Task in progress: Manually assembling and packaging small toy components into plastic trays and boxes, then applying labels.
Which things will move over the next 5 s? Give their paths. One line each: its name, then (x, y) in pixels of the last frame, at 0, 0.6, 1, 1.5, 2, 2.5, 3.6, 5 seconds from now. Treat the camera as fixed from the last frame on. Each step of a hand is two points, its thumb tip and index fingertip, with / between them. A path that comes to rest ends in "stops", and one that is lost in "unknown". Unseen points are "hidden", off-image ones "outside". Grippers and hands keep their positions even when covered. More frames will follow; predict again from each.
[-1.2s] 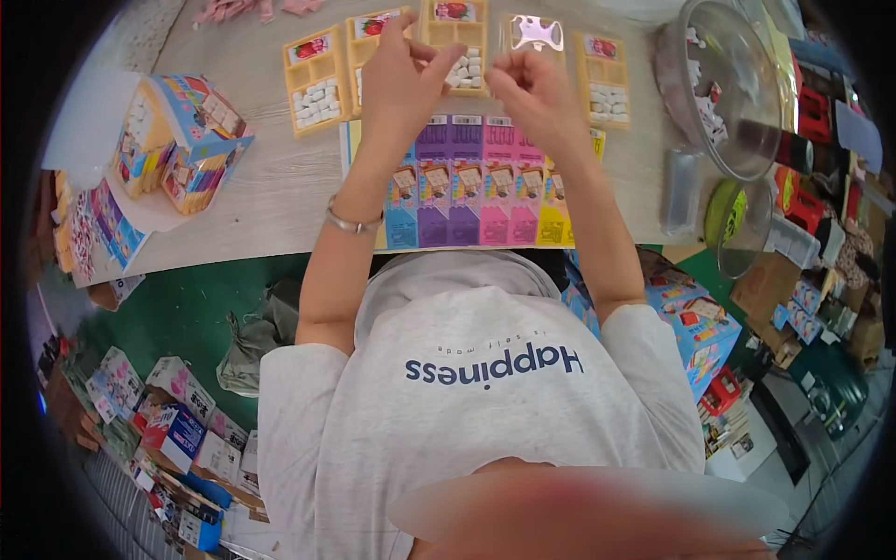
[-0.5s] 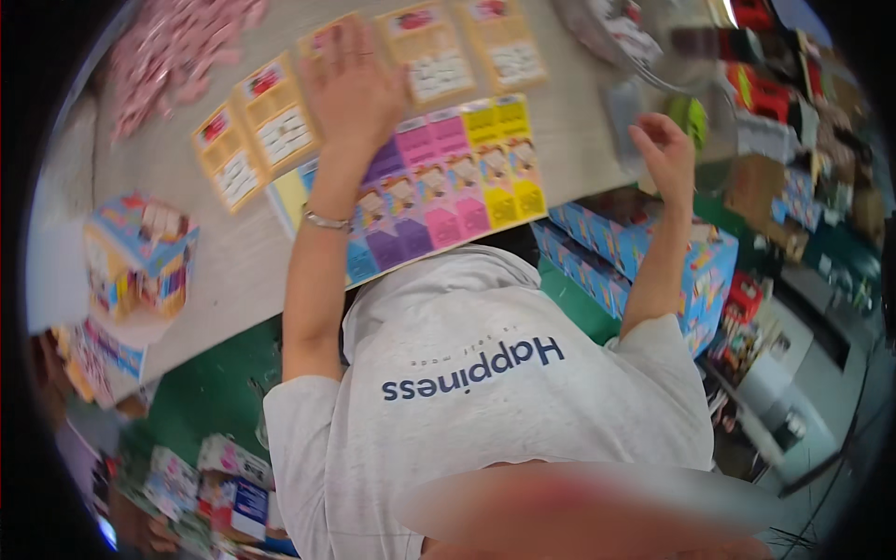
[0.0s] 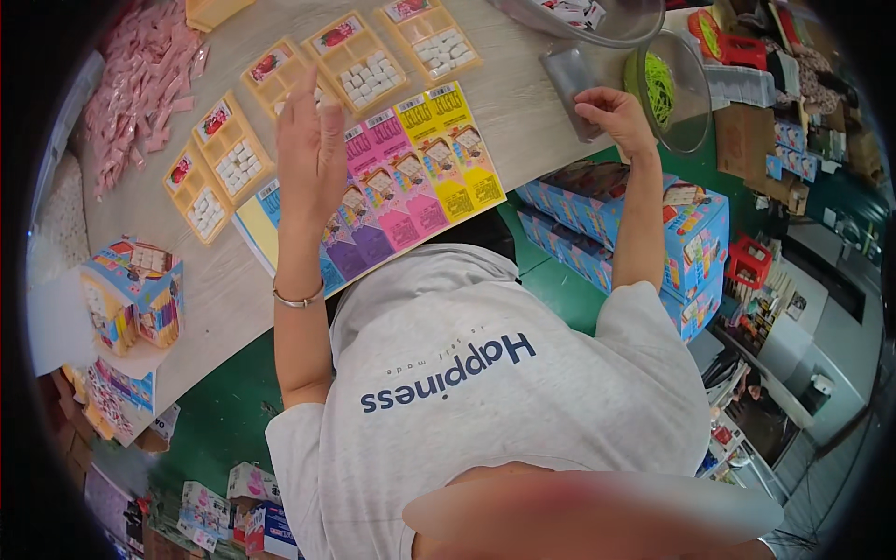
clear plastic lid: (571, 87) (340, 107) (235, 185) (239, 277) (247, 266) (254, 260) (216, 248) (243, 273)
clear plastic lid: hidden hidden (292, 144) (265, 118) (246, 136) (232, 148) (227, 133) (227, 133)
left hand: (338, 103)/(311, 65) (370, 136)/(332, 89) (209, 199)/(209, 182) (199, 278)/(202, 272) (208, 269)/(212, 260) (206, 275)/(210, 267) (197, 285)/(209, 200) (201, 278)/(212, 207)
right hand: (578, 107)/(575, 100) (394, 127)/(393, 133) (280, 132)/(274, 140) (241, 137)/(249, 93) (241, 181)/(228, 131) (222, 193)/(209, 131) (248, 241)/(253, 236) (471, 96)/(467, 100)

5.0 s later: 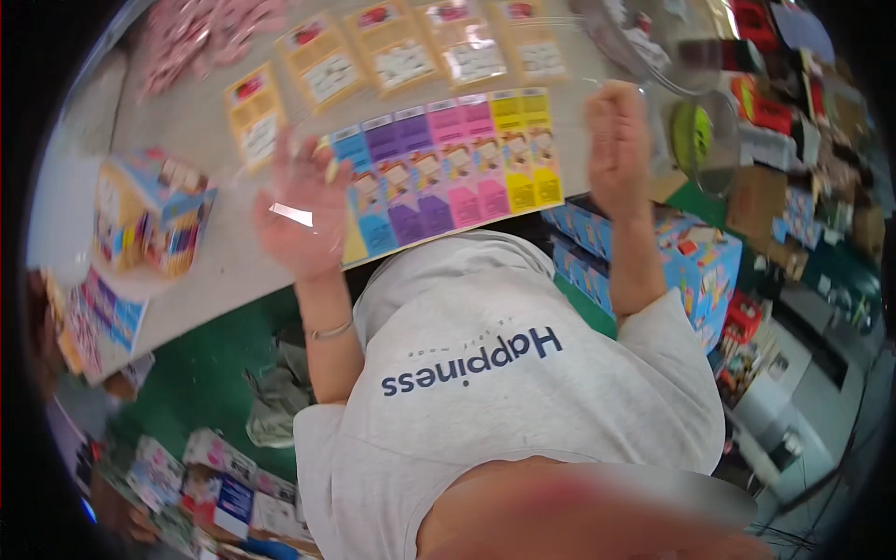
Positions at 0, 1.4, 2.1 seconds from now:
clear plastic lid: (297, 207) (268, 106) (265, 115)
left hand: (253, 197)/(285, 128) (298, 83)/(231, 100) (375, 180)/(335, 146)
right hand: (590, 104)/(582, 107) (368, 202)/(357, 187) (417, 149)/(408, 117)

